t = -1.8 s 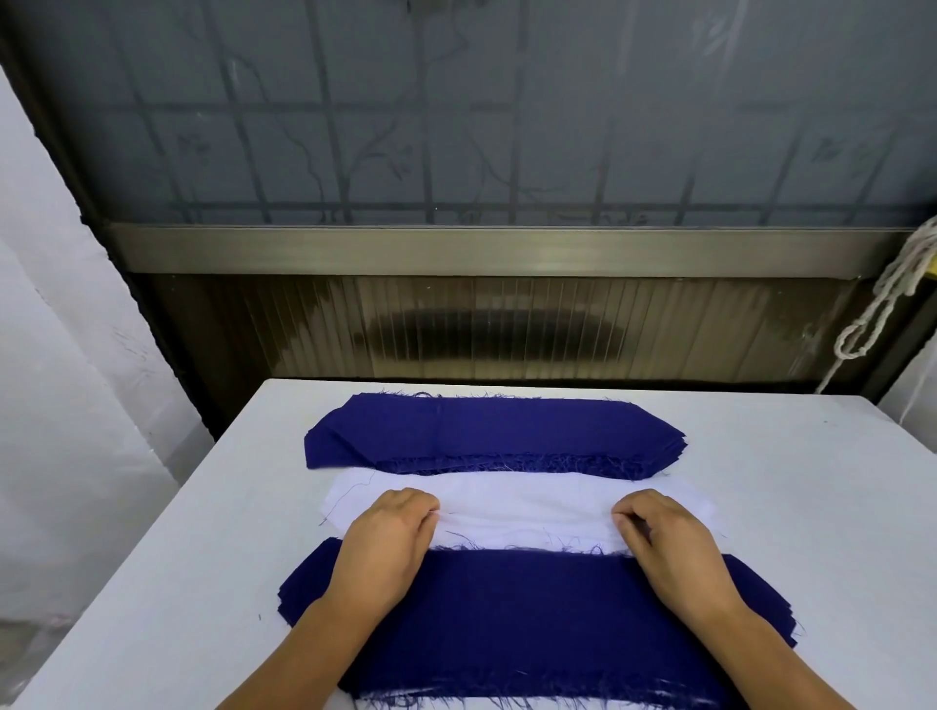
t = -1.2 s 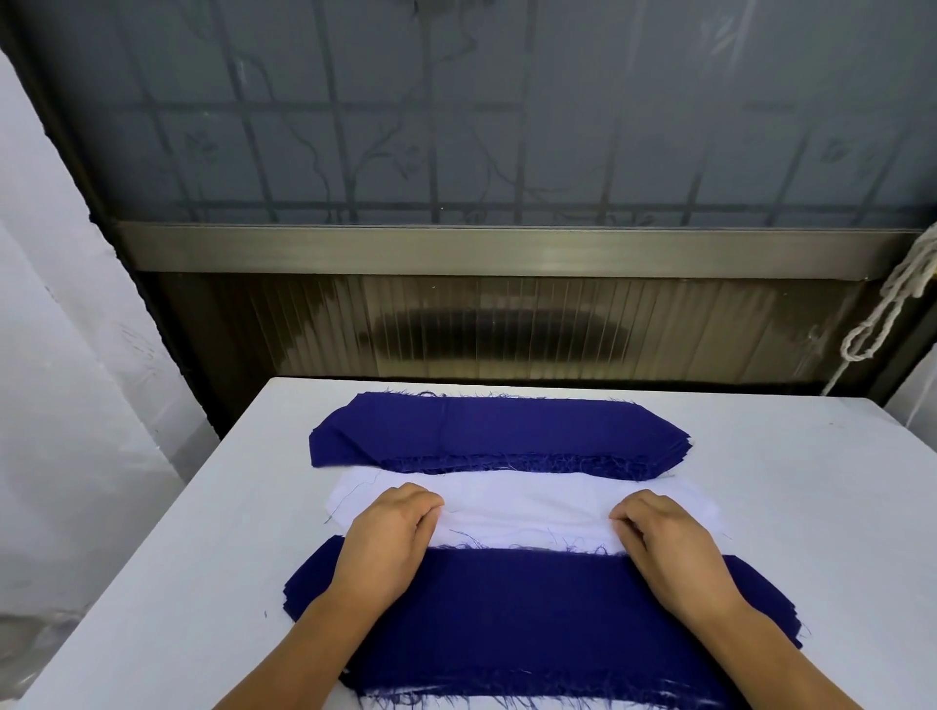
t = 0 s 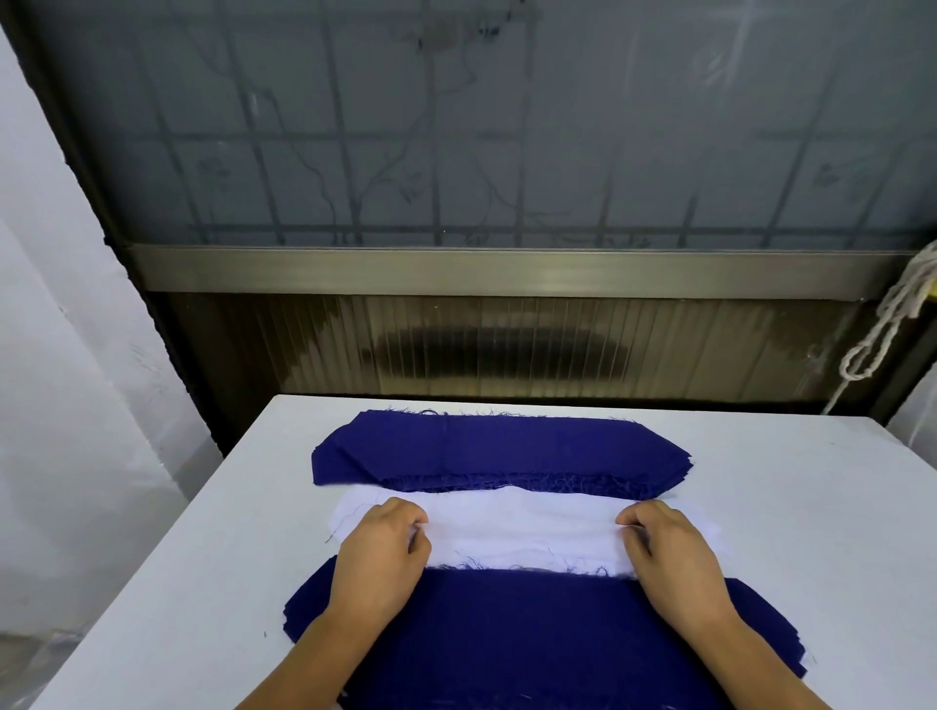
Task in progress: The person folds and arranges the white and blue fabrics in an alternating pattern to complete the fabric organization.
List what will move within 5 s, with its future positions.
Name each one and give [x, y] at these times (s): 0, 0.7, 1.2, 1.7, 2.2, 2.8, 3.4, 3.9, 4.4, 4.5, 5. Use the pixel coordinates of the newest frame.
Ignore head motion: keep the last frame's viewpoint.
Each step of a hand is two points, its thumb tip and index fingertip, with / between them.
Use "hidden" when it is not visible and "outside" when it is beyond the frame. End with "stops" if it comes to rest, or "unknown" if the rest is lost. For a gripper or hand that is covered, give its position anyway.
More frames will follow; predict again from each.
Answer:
white fabric strip: [524, 527] [524, 619] [533, 611] [535, 624] stops
white fabric strip: hidden [526, 530] [526, 530] [526, 530] [526, 530] [526, 530] [527, 529] [527, 527] [529, 622] [527, 653] [536, 549]
left hand: [414, 528]/[424, 520] [387, 568]/[388, 583] [391, 628]/[394, 634] [396, 652]/[393, 667] [430, 605]/[418, 614] [466, 550]/[465, 519] [444, 553]/[446, 552] [428, 531]/[435, 529] [388, 571]/[385, 573] [390, 610]/[377, 615] [394, 565]/[388, 570]
right hand: [633, 530]/[619, 528] [667, 581]/[675, 602] [688, 620]/[665, 628] [687, 641]/[673, 661] [625, 625]/[637, 630] [601, 558]/[596, 544] [611, 548]/[612, 553] [627, 543]/[613, 535] [663, 599]/[678, 616] [667, 624]/[688, 647] [701, 555]/[680, 563]

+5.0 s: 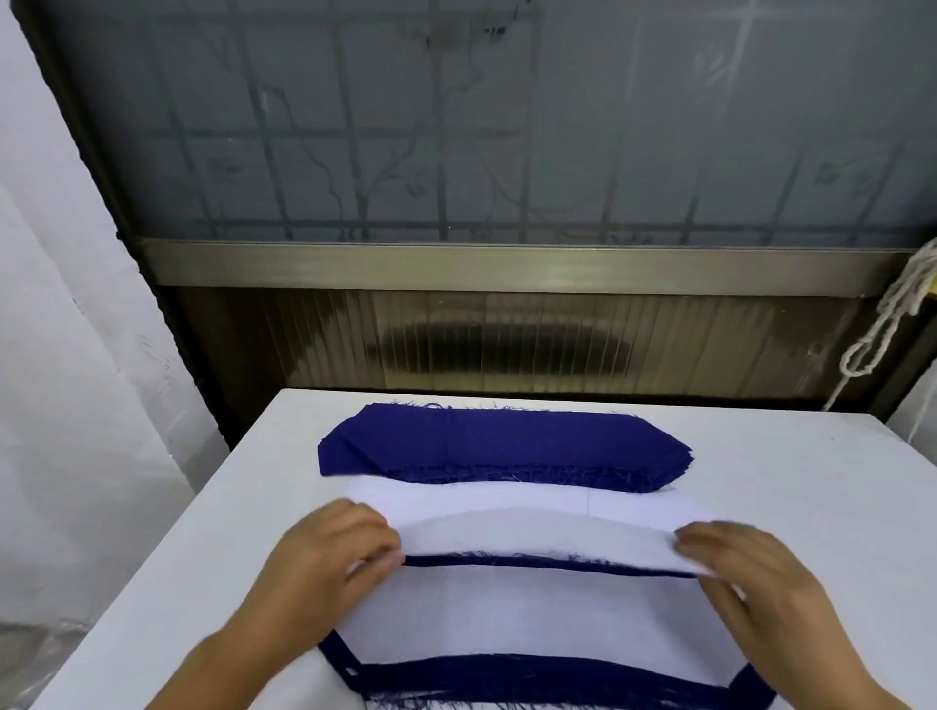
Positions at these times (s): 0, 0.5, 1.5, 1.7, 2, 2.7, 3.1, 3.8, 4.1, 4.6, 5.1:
white fabric strip: [539, 534] [537, 608] [537, 607] [528, 608] stops
blue fabric strip: [507, 441] [507, 441] [507, 441] [507, 441] [507, 441] [507, 437] [507, 438] [506, 441] [509, 437] [523, 568] [542, 500]
left hand: [401, 550]/[395, 555] [406, 621]/[400, 637] [414, 567]/[387, 576] [419, 547]/[392, 557] [450, 459]/[451, 424] [428, 492]/[430, 462] [420, 497]/[429, 474] [433, 466]/[430, 448] [414, 464]/[426, 450] [383, 535]/[391, 530] [383, 511]/[389, 510]
right hand: [699, 541]/[679, 551] [693, 616]/[666, 635] [659, 581]/[674, 597] [655, 542]/[665, 558] [604, 470]/[597, 446] [606, 461]/[597, 445] [609, 459]/[598, 460] [600, 473]/[596, 465] [612, 468]/[601, 456] [663, 569]/[655, 564] [726, 517]/[705, 511]

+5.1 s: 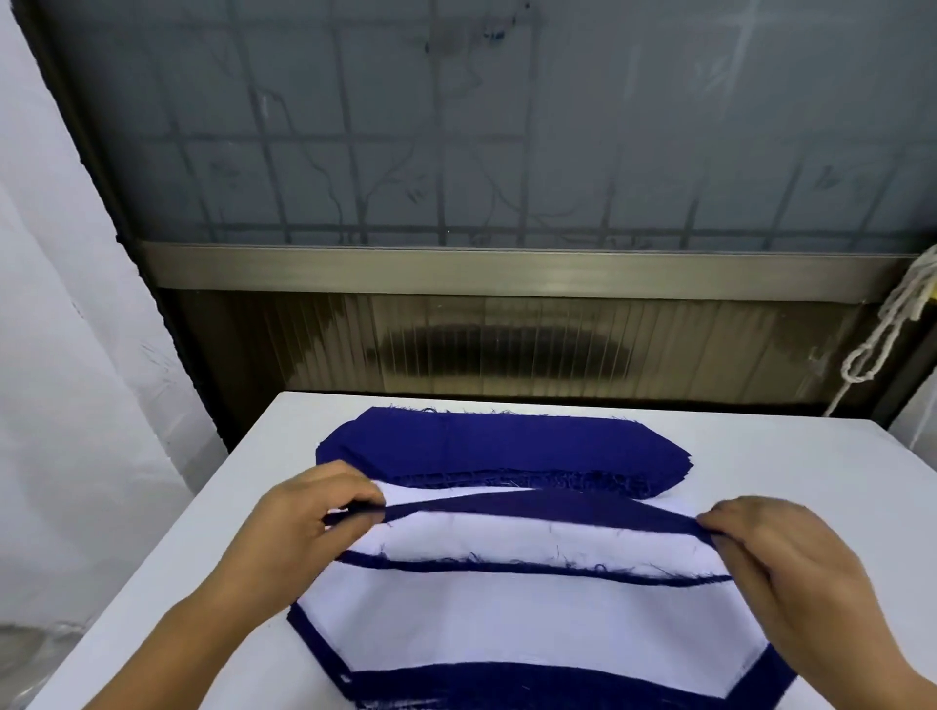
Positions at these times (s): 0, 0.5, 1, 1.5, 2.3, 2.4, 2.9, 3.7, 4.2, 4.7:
blue fabric strip: [539, 507] [535, 611] [534, 622] [531, 625] [534, 679] stops
white fabric strip: [530, 543] [530, 543] [530, 543] [530, 543] [530, 543] [530, 543] [529, 524] [527, 515] [526, 576] [526, 560]
left hand: [379, 517]/[385, 517] [383, 649]/[386, 641] [413, 647]/[393, 641] [431, 576]/[408, 591] [467, 538]/[466, 512] [470, 543]/[466, 514] [455, 522]/[460, 525] [420, 526]/[425, 507] [376, 558]/[387, 562] [368, 571]/[377, 563]
right hand: [724, 525]/[704, 519] [688, 637]/[670, 648] [662, 646]/[675, 656] [613, 593]/[630, 608] [602, 537]/[604, 535] [605, 528]/[607, 535] [611, 500]/[620, 528] [619, 535]/[620, 529] [671, 579]/[663, 598] [702, 582]/[673, 570]

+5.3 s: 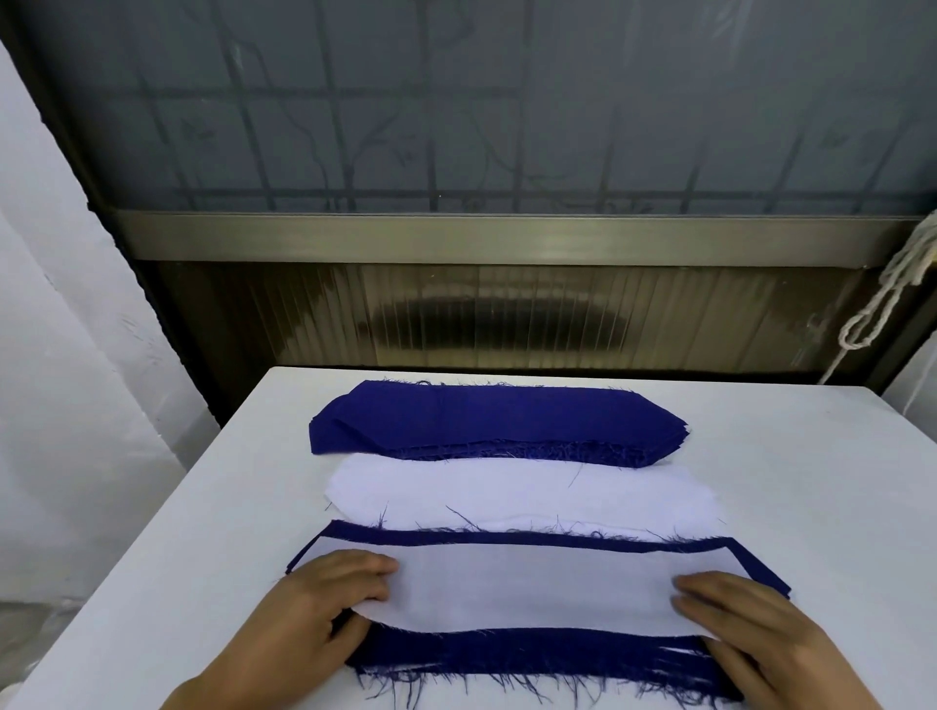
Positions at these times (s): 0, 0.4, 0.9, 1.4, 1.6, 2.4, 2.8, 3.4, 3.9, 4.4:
white fabric strip: [533, 589] [535, 594] [546, 599] [547, 610] stops
white fabric strip: [523, 496] [523, 496] [523, 496] [523, 496] [523, 496] [526, 498] [518, 492] [517, 481] [525, 583] [534, 583]
left hand: [364, 616]/[388, 606] [405, 607]/[398, 597] [459, 542]/[449, 546] [463, 515]/[460, 477] [462, 518]/[462, 485] [441, 510]/[450, 507] [410, 503]/[419, 503] [372, 468]/[384, 460] [377, 596]/[395, 584] [380, 599]/[396, 598]
right hand: [710, 615]/[675, 603] [700, 613]/[675, 599] [616, 565]/[622, 578] [603, 510]/[593, 494] [599, 514]/[592, 512] [577, 523]/[589, 501] [621, 518]/[610, 515] [671, 489]/[646, 484] [692, 607]/[644, 585] [725, 608]/[686, 589]

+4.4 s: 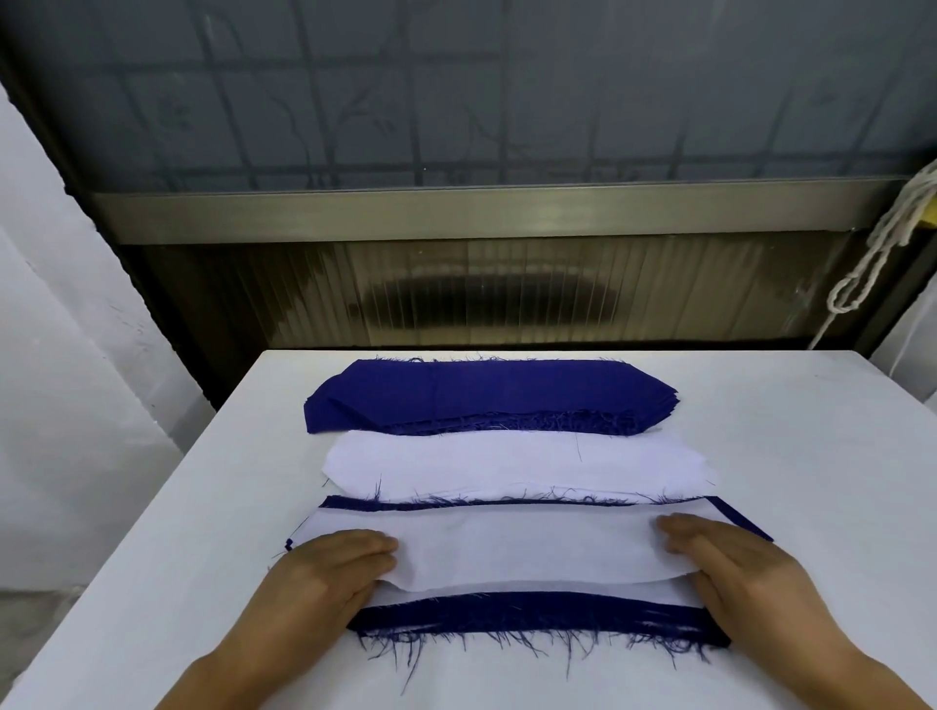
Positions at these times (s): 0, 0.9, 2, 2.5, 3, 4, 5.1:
blue fabric strip: [493, 389] [493, 389] [494, 388] [494, 393] [500, 423] [526, 546] [527, 556]
left hand: [378, 564]/[394, 565] [443, 545]/[433, 552] [417, 426]/[426, 398] [412, 437]/[420, 425] [403, 447]/[410, 434] [376, 580]/[393, 568] [492, 507]/[466, 528]
right hand: [711, 561]/[675, 546] [641, 551]/[628, 553] [595, 414]/[584, 397] [598, 428]/[593, 418] [614, 440]/[608, 438] [673, 565]/[655, 566] [563, 500]/[566, 508]

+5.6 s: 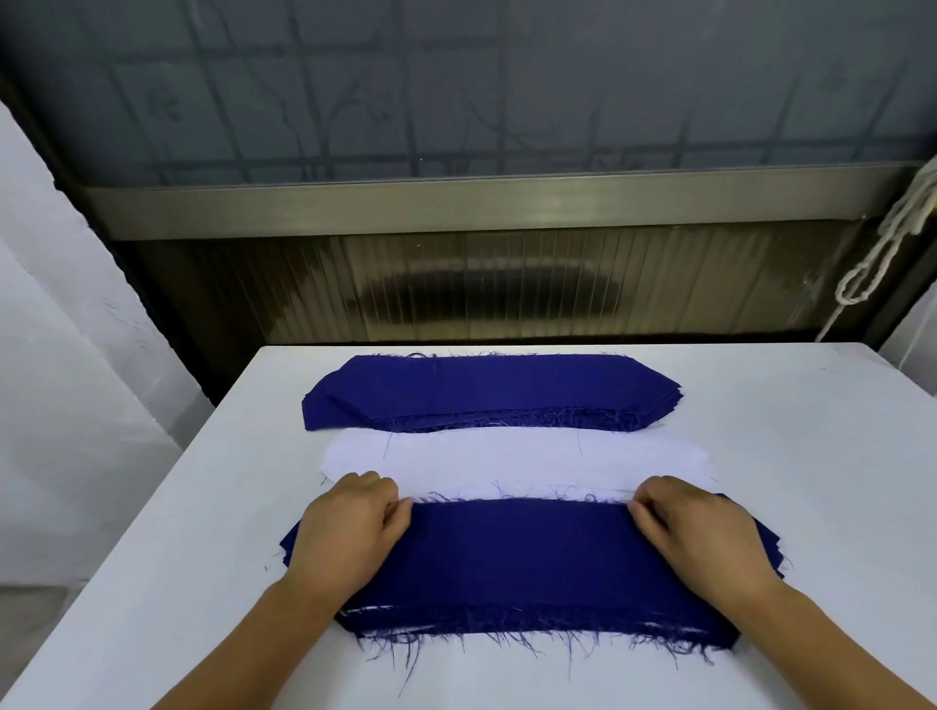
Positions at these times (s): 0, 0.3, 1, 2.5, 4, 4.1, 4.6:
blue fabric strip: [493, 385] [493, 385] [493, 385] [504, 403] [515, 541] [519, 541] [524, 552]
left hand: [400, 511]/[378, 530] [404, 474]/[390, 483] [458, 456]/[452, 438] [378, 432]/[389, 425] [375, 567]/[382, 579] [371, 583]/[382, 582] [372, 586]/[386, 582]
right hand: [636, 501]/[643, 516] [636, 470]/[639, 480] [578, 460]/[578, 448] [631, 434]/[627, 431] [743, 569]/[697, 531] [757, 556]/[709, 515] [780, 572]/[720, 537]

